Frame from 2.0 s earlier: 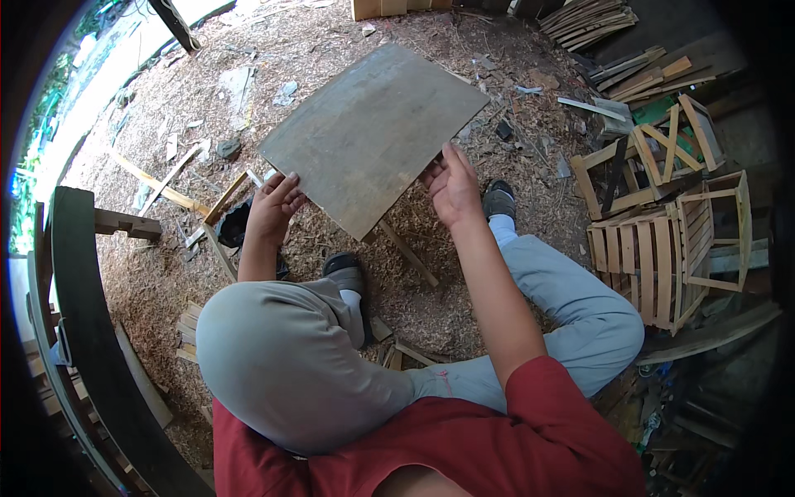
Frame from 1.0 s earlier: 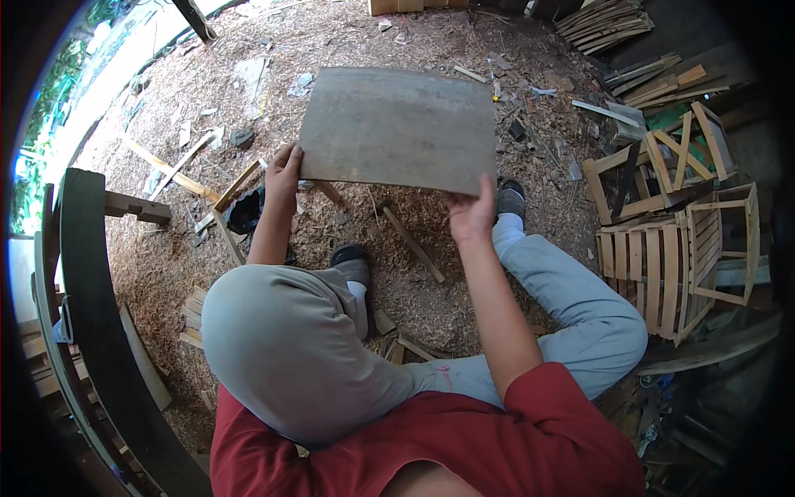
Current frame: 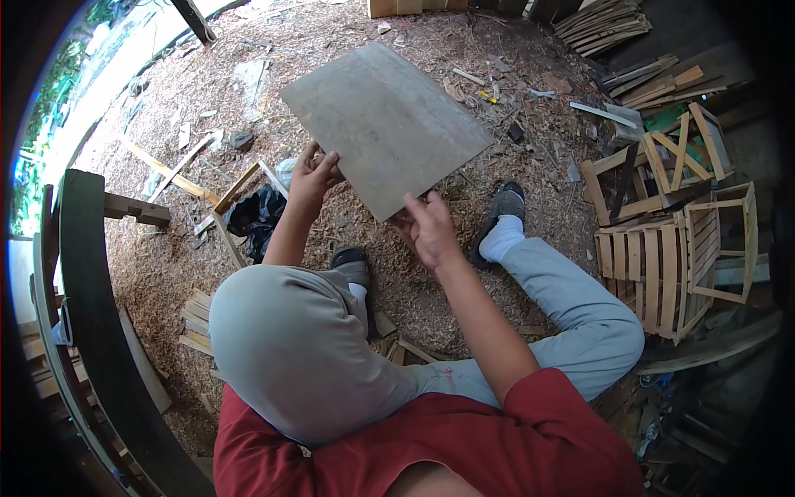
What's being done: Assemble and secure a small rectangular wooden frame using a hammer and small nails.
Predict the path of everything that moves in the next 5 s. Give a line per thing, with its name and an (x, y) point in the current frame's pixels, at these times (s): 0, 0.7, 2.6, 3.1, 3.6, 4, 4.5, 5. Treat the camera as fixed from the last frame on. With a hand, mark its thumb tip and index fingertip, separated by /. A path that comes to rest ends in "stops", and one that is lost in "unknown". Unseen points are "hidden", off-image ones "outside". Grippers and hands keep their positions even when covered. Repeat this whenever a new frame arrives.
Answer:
plywood board with one attached pair of legs: (383, 124) (341, 95) (306, 56) (349, 47) (310, 91) (293, 113) (395, 191) (385, 165)
U-shaped wooden leg frame: (237, 186) (237, 186) (285, 178) (325, 142) (426, 127) (386, 95) (384, 92) (401, 101)
left hand: (334, 154)/(331, 141) (275, 152)/(281, 139) (245, 89)/(243, 80) (250, 33)/(273, 37) (255, 53)/(252, 49) (218, 88)/(227, 88) (330, 125)/(333, 134) (312, 187)/(345, 190)
right hand: (403, 198)/(409, 184) (413, 115)/(411, 109) (321, 207)/(331, 201) (434, 213)/(439, 208) (503, 213)/(505, 221) (507, 186)/(506, 200) (536, 155)/(534, 178) (487, 121)/(491, 144)

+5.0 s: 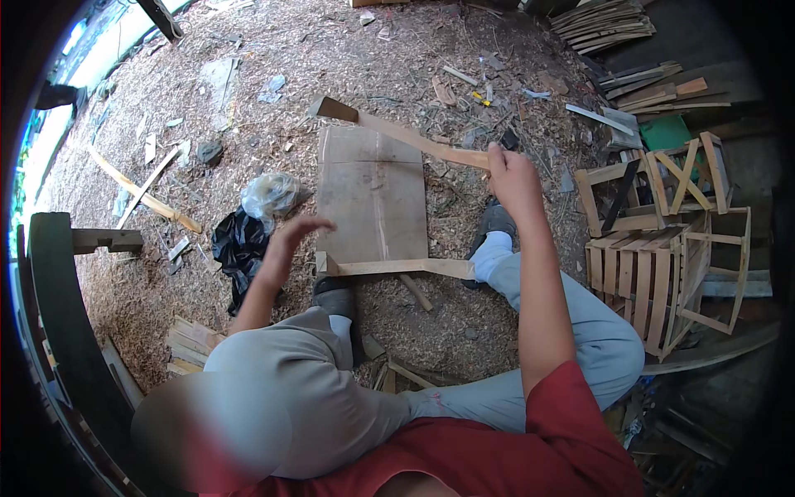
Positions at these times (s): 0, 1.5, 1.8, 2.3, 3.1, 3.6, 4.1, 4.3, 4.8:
plywood board with one attached pair of legs: (373, 196) (339, 180) (334, 177) (330, 163) (362, 152) (375, 149) stops
U-shaped wooden leg frame: (395, 132) (398, 147) (393, 148) (397, 141) (430, 149) (444, 162) (444, 161) (445, 158) (441, 150)
left hand: (292, 230)/(328, 223) (295, 238)/(294, 234) (282, 221)/(279, 215) (264, 198)/(267, 192) (257, 180)/(269, 176) (236, 155)/(244, 144) (369, 187)/(371, 161) (358, 199)/(345, 186) (305, 163)/(305, 176)
right hand: (491, 145)/(492, 169) (445, 168)/(459, 161) (430, 174)/(448, 165) (434, 163)/(449, 152) (461, 166)/(475, 162) (457, 179)/(485, 165) (464, 184)/(479, 178) stops

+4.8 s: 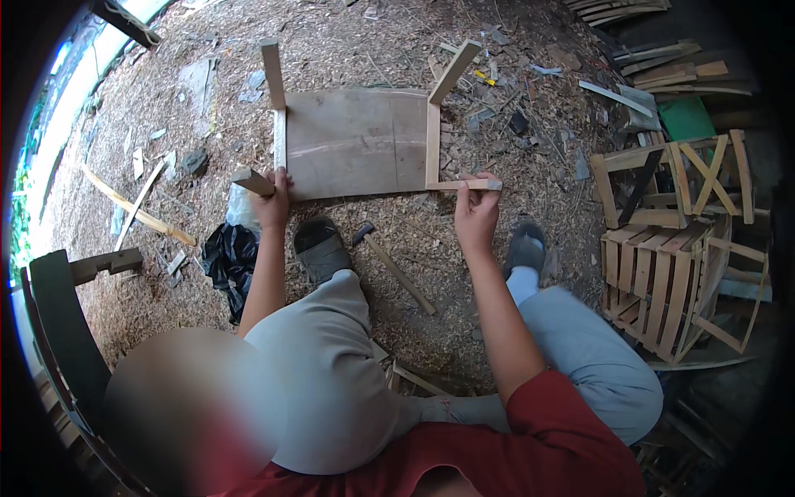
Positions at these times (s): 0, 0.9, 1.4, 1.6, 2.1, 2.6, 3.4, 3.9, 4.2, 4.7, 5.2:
plywood board with one attached pair of legs: (355, 143) (319, 81) (319, 58) (328, 56) stops
U-shaped wooden leg frame: (432, 144) (372, 47) (360, 21) (387, 11) (386, 25) (393, 32) (385, 48) stops
left hand: (282, 169)/(284, 182) (231, 67)/(227, 77) (264, 99)/(263, 112) (278, 98)/(271, 113) (207, 93)/(185, 92) (375, 90)/(373, 54) (388, 86)/(393, 69) (387, 84)/(394, 73) (386, 86)/(394, 74) stops
right hand: (463, 186)/(477, 176) (435, 67)/(451, 60) (423, 11)/outside outside (429, 47)/(436, 34) (408, 67)/(409, 56) (404, 71)/(403, 67) stops

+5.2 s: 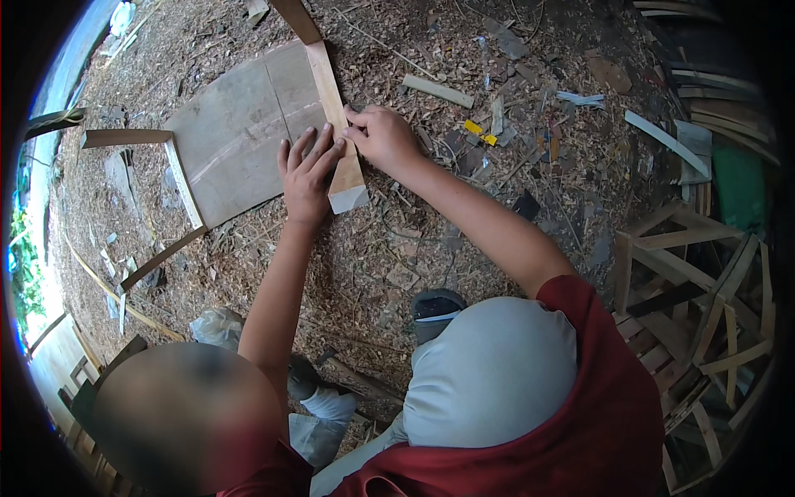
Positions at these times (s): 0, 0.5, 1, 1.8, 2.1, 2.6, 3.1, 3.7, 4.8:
plywood board with one attached pair of legs: (245, 134) (245, 134) (245, 134) (245, 134) (245, 134) (245, 134) (245, 134) (245, 134) (177, 185)
U-shaped wooden leg frame: (328, 91) (326, 92) (327, 93) (327, 93) (332, 91) (330, 91) (331, 88) (333, 90) (215, 177)
right hand: (348, 132)/(348, 116) (346, 131)/(345, 110) (347, 130)/(352, 109) (347, 129)/(354, 122) (350, 129)/(356, 123) (348, 129)/(354, 115) (343, 121)/(359, 115) (344, 120)/(349, 124) (233, 128)/(197, 155)

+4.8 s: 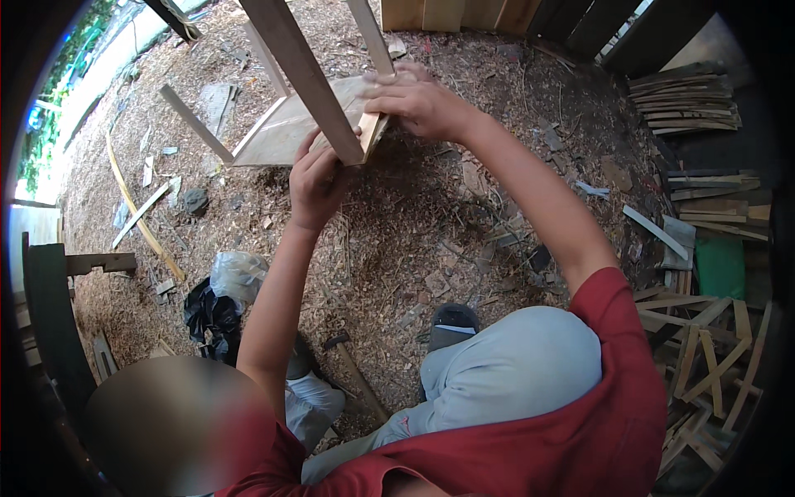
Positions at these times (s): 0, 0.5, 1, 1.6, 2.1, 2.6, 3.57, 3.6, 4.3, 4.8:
plywood board with one attached pair of legs: (298, 127) (310, 102) (365, 128) (395, 123) (417, 129) (407, 97) (411, 105) (410, 106) stops
U-shaped wooden leg frame: (370, 124) (237, 61) (196, 96) (242, 235) (324, 226) stops
left hand: (346, 161)/(357, 141) (225, 100)/(227, 83) (190, 158)/(148, 143) (208, 157)/(253, 152) (303, 170)/(326, 169) (311, 169)/(337, 168) (297, 167)/(331, 162) (296, 167)/(330, 163) (303, 169)/(331, 163) (304, 169)/(332, 167)
right hand: (393, 106)/(365, 105) (308, 41)/(283, 26) (212, 90)/(250, 50) (188, 146)/(229, 103) (278, 164)/(309, 139) (371, 205)/(335, 172) (383, 180)/(340, 174) (382, 180)/(340, 173) (368, 196)/(326, 173) (347, 211)/(318, 196)

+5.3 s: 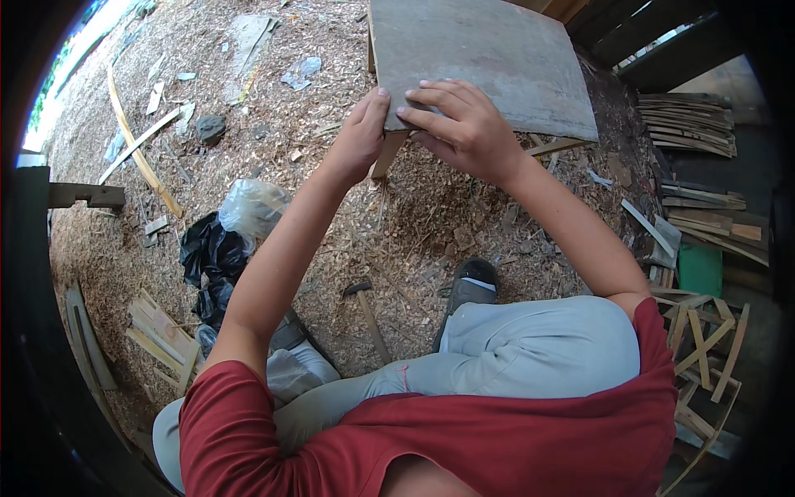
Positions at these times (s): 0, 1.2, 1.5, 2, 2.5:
left hand: (382, 88)/(407, 98) (381, 91)/(406, 97) (383, 93)/(409, 99) (379, 94)/(404, 100) (377, 102)/(394, 111)

